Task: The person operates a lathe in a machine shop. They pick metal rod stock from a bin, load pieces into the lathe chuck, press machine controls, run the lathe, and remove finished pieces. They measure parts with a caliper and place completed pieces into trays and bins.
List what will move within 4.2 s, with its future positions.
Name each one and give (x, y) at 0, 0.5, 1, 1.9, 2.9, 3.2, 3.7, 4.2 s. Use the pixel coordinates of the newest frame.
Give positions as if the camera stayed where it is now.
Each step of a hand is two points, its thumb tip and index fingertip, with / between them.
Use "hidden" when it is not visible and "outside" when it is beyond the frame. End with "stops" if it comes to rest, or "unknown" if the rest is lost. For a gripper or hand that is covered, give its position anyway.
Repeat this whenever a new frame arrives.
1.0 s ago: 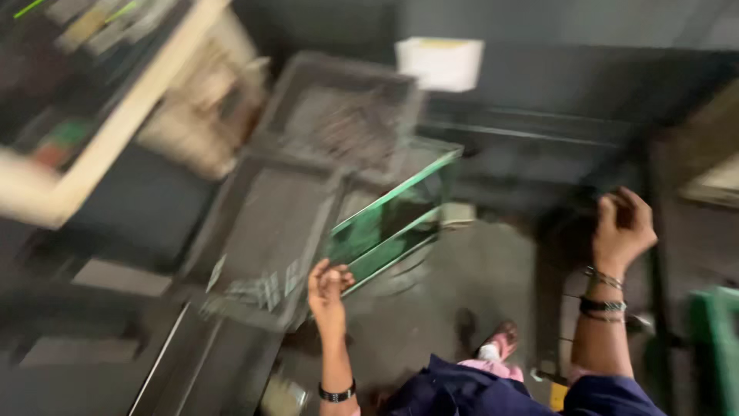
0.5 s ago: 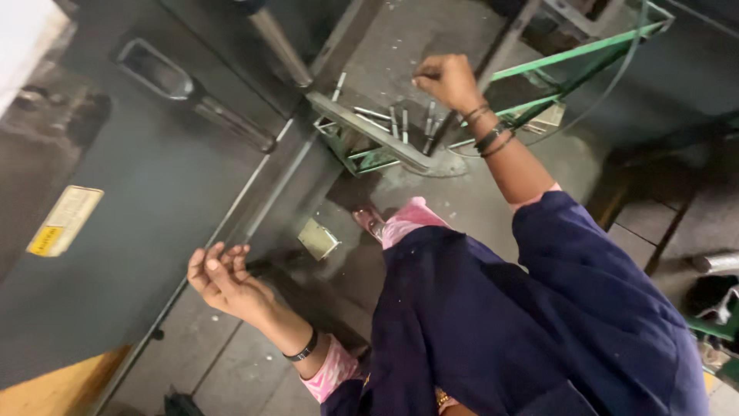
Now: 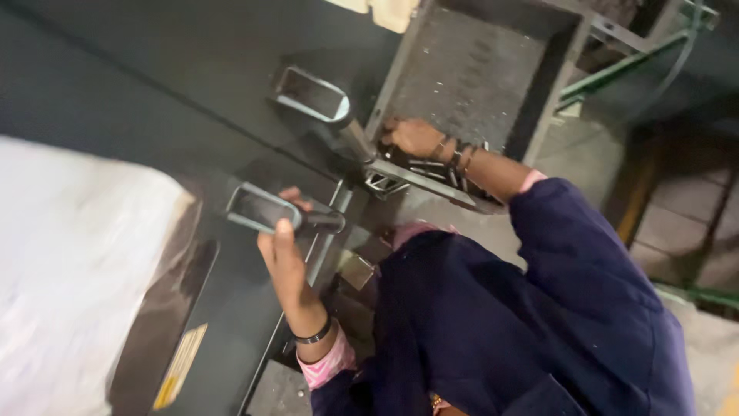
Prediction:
small metal rod: hidden hidden hidden hidden (508, 182) (467, 203) (439, 210) (436, 221)
small metal rod: hidden hidden hidden (427, 76) (424, 56) stops
left hand: (281, 223)/(282, 198) (277, 226)/(290, 205) (278, 212)/(292, 195) (273, 169)/(292, 161) (272, 170)/(287, 158) (273, 166)/(289, 156) (267, 165)/(284, 159) (265, 169)/(282, 161)
right hand: (389, 146)/(376, 143) (471, 153)/(484, 140) (442, 167)/(455, 141) (432, 88)/(440, 77) (517, 179)/(515, 161) (474, 226)/(470, 188) (446, 221)/(433, 213) (435, 232)/(433, 220)

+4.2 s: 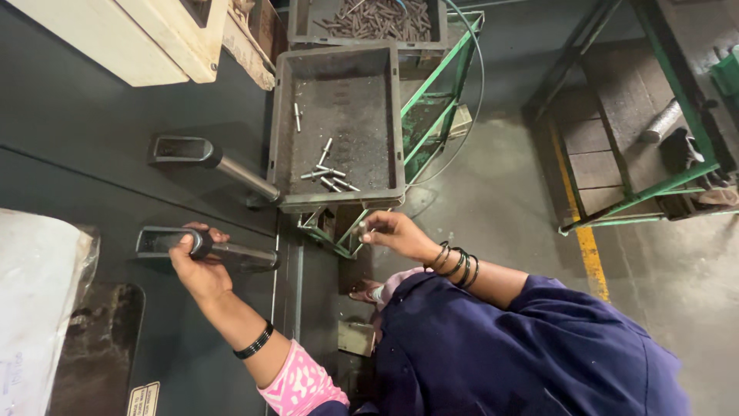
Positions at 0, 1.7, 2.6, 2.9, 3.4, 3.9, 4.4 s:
small metal rod: (363, 229) (491, 47) hidden hidden outside outside outside
left hand: (185, 239)/(201, 230) (343, 197)/(323, 199) outside outside outside outside outside
right hand: (366, 238)/(361, 230) (494, 46)/(492, 39) outside outside outside outside outside

